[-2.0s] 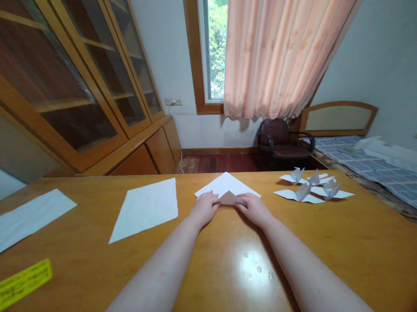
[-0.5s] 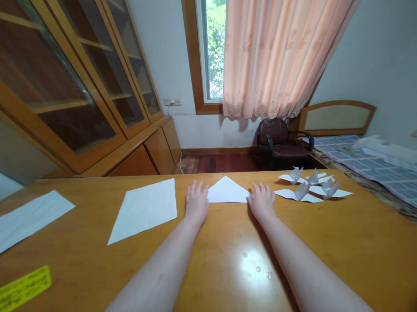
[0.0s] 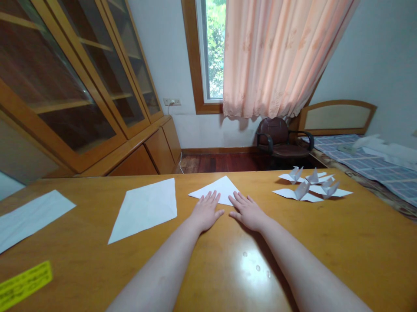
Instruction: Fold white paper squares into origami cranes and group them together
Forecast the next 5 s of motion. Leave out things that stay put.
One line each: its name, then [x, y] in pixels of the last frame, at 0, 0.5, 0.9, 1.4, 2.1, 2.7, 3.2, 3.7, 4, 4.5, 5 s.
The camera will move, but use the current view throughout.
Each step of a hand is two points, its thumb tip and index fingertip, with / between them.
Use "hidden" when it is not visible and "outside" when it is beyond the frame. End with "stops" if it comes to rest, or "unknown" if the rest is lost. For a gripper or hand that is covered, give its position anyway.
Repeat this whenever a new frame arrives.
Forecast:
left hand: [223, 211]/[220, 194] [209, 198]/[199, 189] [209, 196]/[199, 188] [206, 196]/[197, 189] [203, 196]/[197, 188] [202, 195]/[198, 188] [202, 196]/[203, 186] [202, 194]/[209, 191] [199, 196]/[207, 192] [203, 196]/[210, 198] [209, 198]/[210, 192]

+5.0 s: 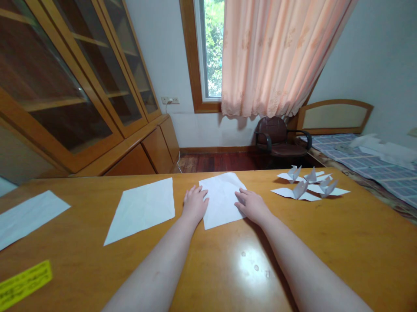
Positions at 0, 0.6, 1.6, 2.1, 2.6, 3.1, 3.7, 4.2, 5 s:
white square origami paper: [222, 199] [226, 202] [220, 212] [220, 209] [226, 197] [226, 195] stops
left hand: [207, 198]/[208, 192] [219, 210]/[220, 196] [213, 202]/[204, 189] [212, 197]/[206, 187] [225, 229]/[228, 199] [210, 206]/[220, 199] [210, 199]/[215, 195] [206, 197]/[206, 189] [226, 217]/[227, 199]

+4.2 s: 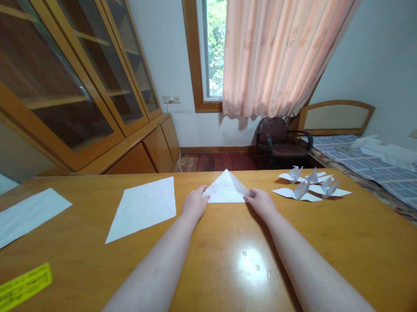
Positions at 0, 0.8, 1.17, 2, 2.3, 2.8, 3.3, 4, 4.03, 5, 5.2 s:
left hand: [208, 196]/[207, 188] [228, 216]/[229, 198] [232, 217]/[230, 198] [229, 214]/[221, 197] [223, 212]/[203, 196] [227, 214]/[219, 194] [231, 217]/[230, 198] [214, 199]/[214, 196] [214, 200]/[213, 196] [210, 198]/[199, 181] [207, 198]/[203, 183]
right hand: [245, 196]/[248, 197] [243, 197]/[243, 187] [229, 212]/[228, 196] [231, 206]/[242, 191] [232, 205]/[246, 191] [232, 206]/[244, 190] [228, 212]/[227, 195] [242, 198]/[244, 191] [242, 198]/[243, 191] [244, 195]/[243, 197] [246, 198]/[242, 195]

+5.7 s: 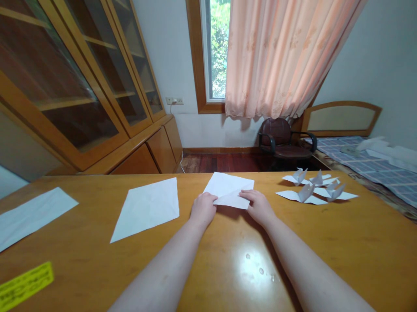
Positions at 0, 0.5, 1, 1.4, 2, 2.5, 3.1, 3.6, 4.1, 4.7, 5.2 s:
white square origami paper: [229, 190] [230, 191] [230, 191] [231, 191] [231, 191] [237, 190] [236, 195] [232, 198] [231, 200] [231, 194] [235, 193]
left hand: [213, 205]/[219, 200] [218, 207]/[218, 193] [216, 207]/[217, 192] [218, 206]/[217, 193] [220, 202]/[216, 195] [229, 213]/[229, 200] [211, 197]/[200, 188] [213, 198]/[202, 188] [213, 199]/[204, 191] [212, 192]/[204, 179] [223, 207]/[223, 201]
right hand: [244, 203]/[238, 195] [246, 206]/[238, 194] [246, 203]/[241, 195] [256, 193]/[249, 190] [245, 199]/[245, 197] [242, 201]/[240, 193] [240, 205]/[239, 203] [235, 216]/[233, 210] [235, 221]/[232, 212] [234, 215]/[230, 208] [234, 218]/[228, 205]

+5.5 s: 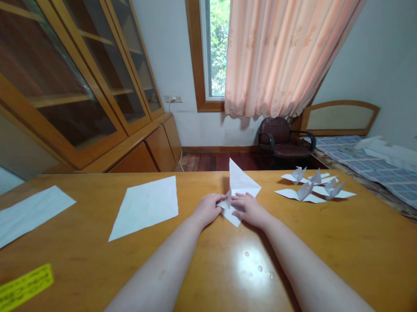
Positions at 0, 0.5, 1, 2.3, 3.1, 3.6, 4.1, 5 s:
white square origami paper: [237, 192] [239, 193] [239, 193] [236, 200] [236, 202] stops
left hand: [220, 207]/[228, 200] [230, 215]/[234, 211] [229, 214]/[234, 201] [217, 209]/[228, 194] [231, 216]/[229, 196] [233, 219]/[231, 198] [230, 213]/[235, 205] [229, 214]/[234, 206]
right hand: [233, 214]/[227, 204] [238, 197]/[231, 202] [236, 201]/[231, 194] [235, 216]/[227, 207] [234, 213]/[227, 204] [240, 201]/[233, 204] [242, 194]/[246, 206] [239, 199]/[240, 205]

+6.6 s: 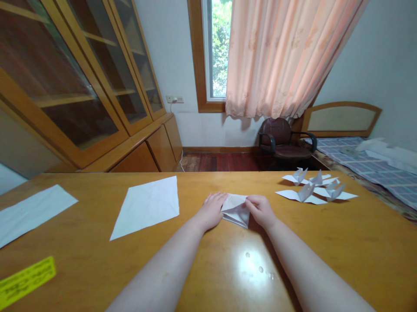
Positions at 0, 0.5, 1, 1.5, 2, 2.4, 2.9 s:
left hand: [223, 211]/[229, 196] [223, 214]/[230, 197] [232, 215]/[230, 197] [231, 215]/[229, 196] [221, 205]/[220, 192] [220, 198]/[219, 195] [221, 200]/[225, 197]
right hand: [244, 201]/[242, 209] [241, 199]/[242, 206] [239, 205]/[236, 204] [232, 217]/[225, 201] [236, 208]/[234, 194] stops

